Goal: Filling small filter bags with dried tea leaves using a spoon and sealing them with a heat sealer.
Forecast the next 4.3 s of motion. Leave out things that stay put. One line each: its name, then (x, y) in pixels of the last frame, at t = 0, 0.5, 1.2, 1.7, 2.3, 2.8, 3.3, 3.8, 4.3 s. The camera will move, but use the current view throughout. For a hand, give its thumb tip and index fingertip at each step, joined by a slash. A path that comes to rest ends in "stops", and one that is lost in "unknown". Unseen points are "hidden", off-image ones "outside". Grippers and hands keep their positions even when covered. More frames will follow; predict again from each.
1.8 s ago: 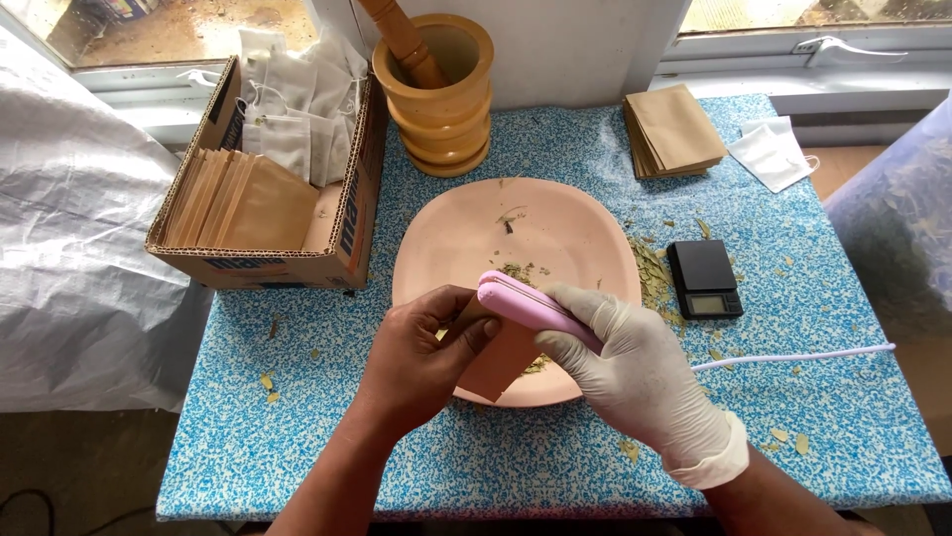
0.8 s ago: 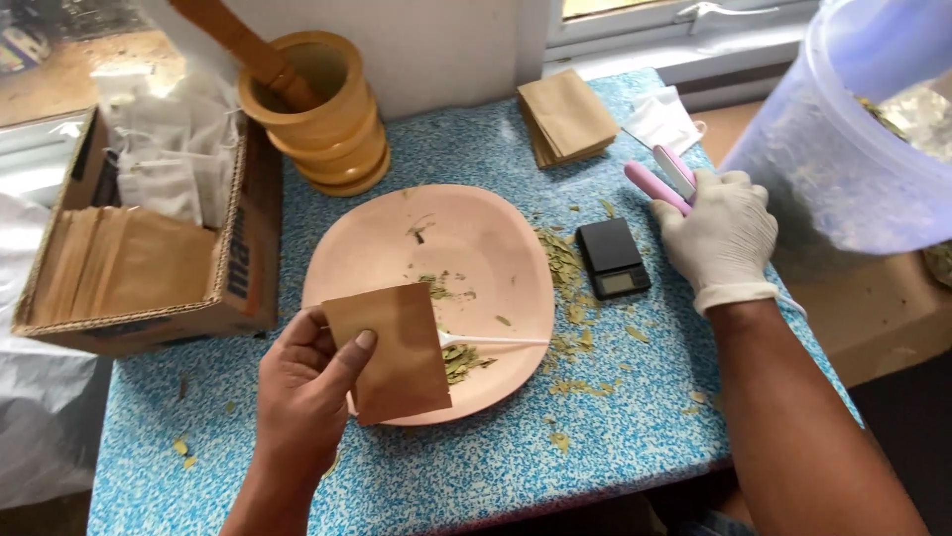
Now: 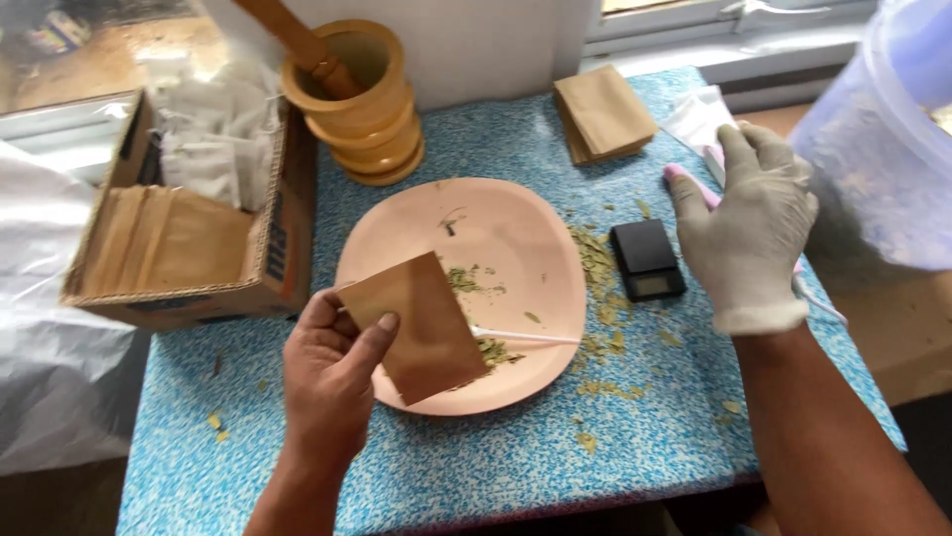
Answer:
brown paper pouch: (415, 326) (417, 309) (425, 357) (209, 230) (157, 229) (192, 228) hidden hidden hidden
left hand: (393, 317)/(379, 296) (394, 305)/(372, 279) (375, 325)/(385, 276) (143, 256)/(118, 238) (124, 249)/(118, 259) (191, 242)/(145, 212) (239, 244)/(246, 221) (226, 245)/(230, 197) (228, 253)/(228, 193)
right hand: (672, 172)/(721, 130) (465, 323)/(457, 281) (468, 348)/(450, 320) (513, 284)/(511, 235) (516, 292)/(514, 241) (516, 288)/(516, 244) (518, 279)/(519, 241) (515, 283)/(516, 244) (527, 284)/(525, 239)

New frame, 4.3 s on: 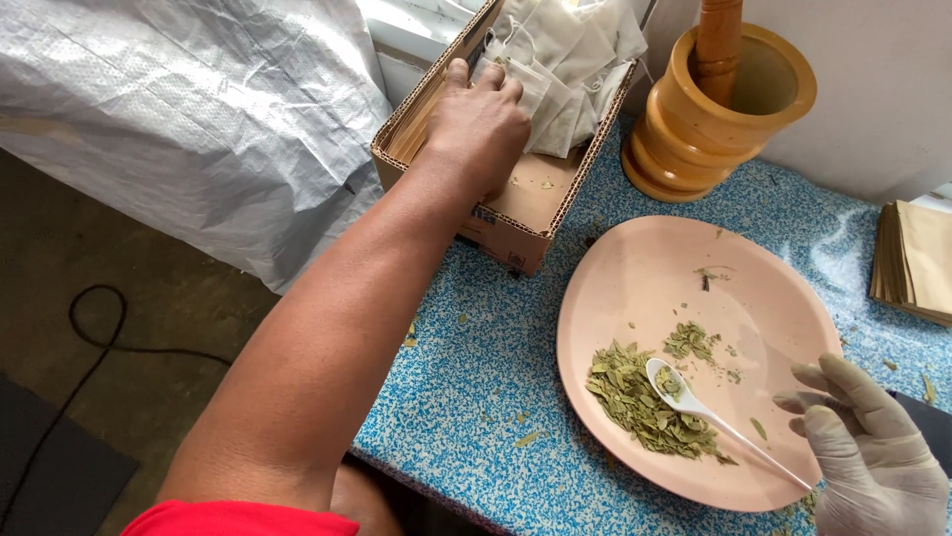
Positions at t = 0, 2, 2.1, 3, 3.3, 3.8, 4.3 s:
white filter bag with tea leaves: hidden (525, 78) (532, 70) (847, 417) (832, 402) (831, 394) (770, 396)
left hand: (485, 177)/(516, 123) (503, 36)/(509, 41) (514, 16)/(511, 33) (838, 395)/(832, 380) (803, 379)/(794, 348) (775, 366)/(770, 356) (770, 382)/(752, 349)

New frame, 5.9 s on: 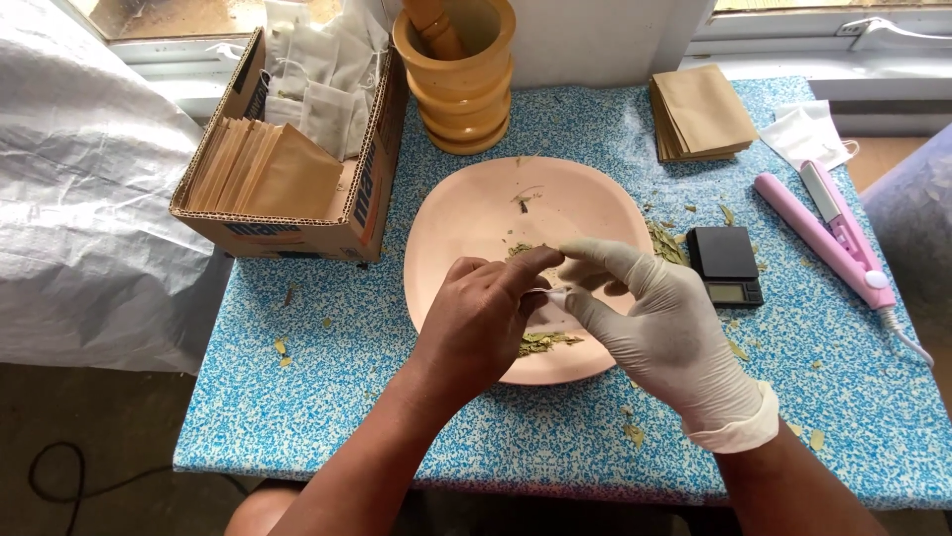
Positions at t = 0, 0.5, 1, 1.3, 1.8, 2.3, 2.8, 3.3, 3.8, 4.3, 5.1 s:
white filter bag with tea leaves: (549, 305) (555, 314) (554, 316) (557, 314) (546, 302) (542, 273) (547, 291) (556, 286) (541, 298) (545, 290) (550, 293)
left hand: (545, 299)/(559, 256) (546, 301)/(558, 257) (541, 298)/(550, 254) (542, 299)/(554, 256) (527, 287)/(539, 240) (514, 265)/(510, 227) (519, 264)/(508, 233) (530, 260)/(533, 258) (535, 274)/(508, 258) (517, 258)/(515, 231) (534, 276)/(530, 269)
right hand: (564, 296)/(556, 247) (568, 291)/(554, 241) (585, 263)/(580, 231) (566, 275)/(565, 233) (593, 265)/(583, 220) (541, 282)/(551, 254) (559, 269)/(561, 253) (569, 264)/(568, 254) (550, 276)/(550, 267) (558, 269)/(561, 261) (553, 268)/(555, 263)

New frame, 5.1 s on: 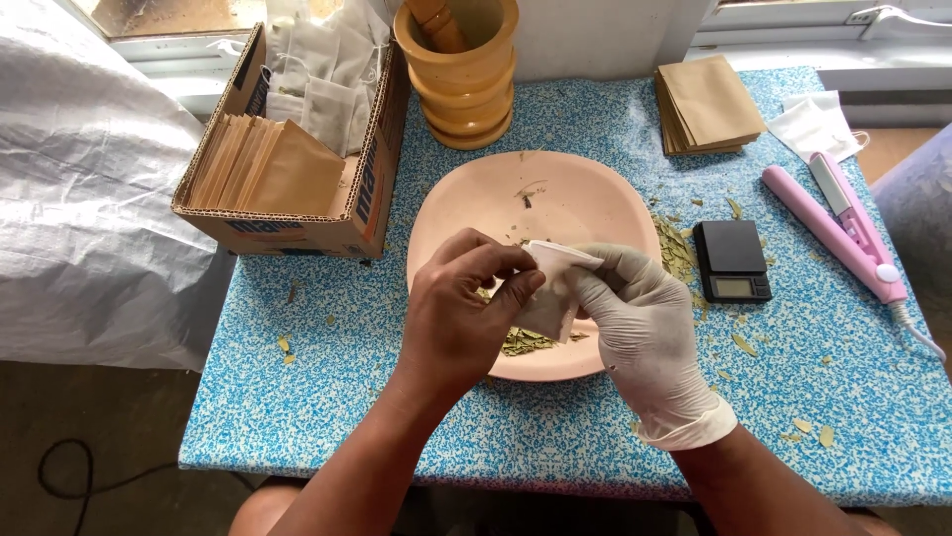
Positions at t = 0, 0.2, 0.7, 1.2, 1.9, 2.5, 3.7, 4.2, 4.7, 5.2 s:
white filter bag with tea leaves: (553, 289) (548, 290) (534, 299) (537, 293) (540, 295) (535, 283) (515, 279) (537, 288) (559, 304) (584, 275)
left hand: (538, 272)/(534, 265) (539, 275)/(518, 245) (551, 281)/(530, 239) (557, 278)/(542, 248) (535, 252)/(535, 247) (530, 257)/(526, 248) (500, 258)/(496, 244) (518, 262)/(514, 256) (545, 277)/(537, 267) (535, 268)/(521, 230)
right hand: (557, 263)/(559, 258) (554, 266)/(555, 261) (542, 279)/(543, 268) (526, 283)/(535, 243) (534, 280)/(544, 238) (568, 274)/(572, 235) (775, 270)/(750, 246) (631, 299)/(619, 263) (565, 312)/(562, 288) (603, 297)/(613, 259)

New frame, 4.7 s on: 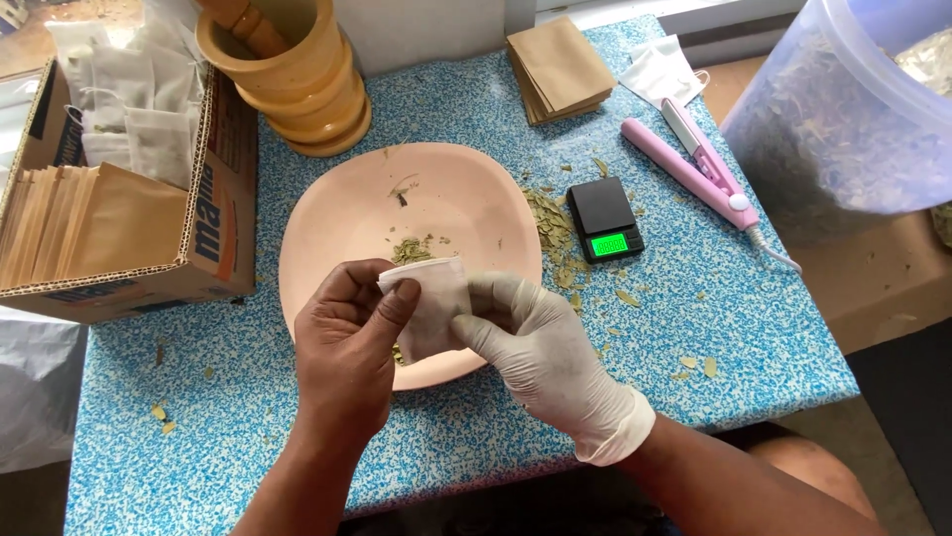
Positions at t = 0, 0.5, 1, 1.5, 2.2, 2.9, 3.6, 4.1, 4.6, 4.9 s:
white filter bag with tea leaves: (430, 307) (449, 271) (606, 154) (610, 175) (603, 185) (603, 193) stops
left hand: (407, 283)/(402, 273) (387, 278)/(371, 239) (339, 269)/(333, 237) (346, 273)/(342, 241) (353, 274)/(351, 242) stops
right hand: (434, 315)/(431, 289) (472, 289)/(478, 248) (622, 177)/(631, 136) (629, 191)/(632, 152) (619, 202)/(620, 165) (666, 151)/(669, 135) (681, 147)/(681, 129) (679, 147)/(679, 129) (674, 150)/(673, 136) (635, 179)/(641, 162)

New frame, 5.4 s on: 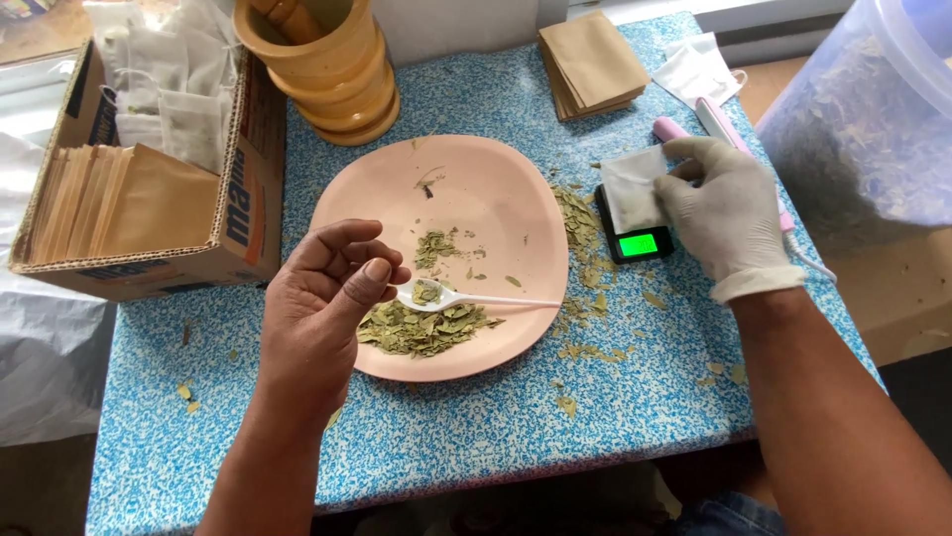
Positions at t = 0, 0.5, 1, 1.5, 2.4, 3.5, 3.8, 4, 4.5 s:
white filter bag with tea leaves: (635, 189) (546, 196) (376, 282) (301, 269) (391, 282) (403, 271) (414, 270) (426, 276) (422, 265)
white plastic spoon: (473, 298) (473, 298) (473, 298) (477, 290) (505, 237) (498, 254) (497, 255) (501, 271) (501, 264)
left hand: (380, 264)/(378, 232) (376, 267)/(369, 228) (367, 280)/(367, 264) (286, 258)/(287, 246) (378, 275)/(377, 279) (386, 298)/(370, 240) (390, 285)/(389, 260) (393, 283)/(399, 250) (398, 292)/(393, 232)
right hand: (659, 182)/(660, 148) (577, 198)/(581, 153) (441, 299)/(433, 260) (466, 304)/(478, 281) (508, 260)/(507, 229) (506, 273)/(503, 242) (505, 274)/(500, 248) (499, 283)/(489, 255) (488, 287)/(493, 255)

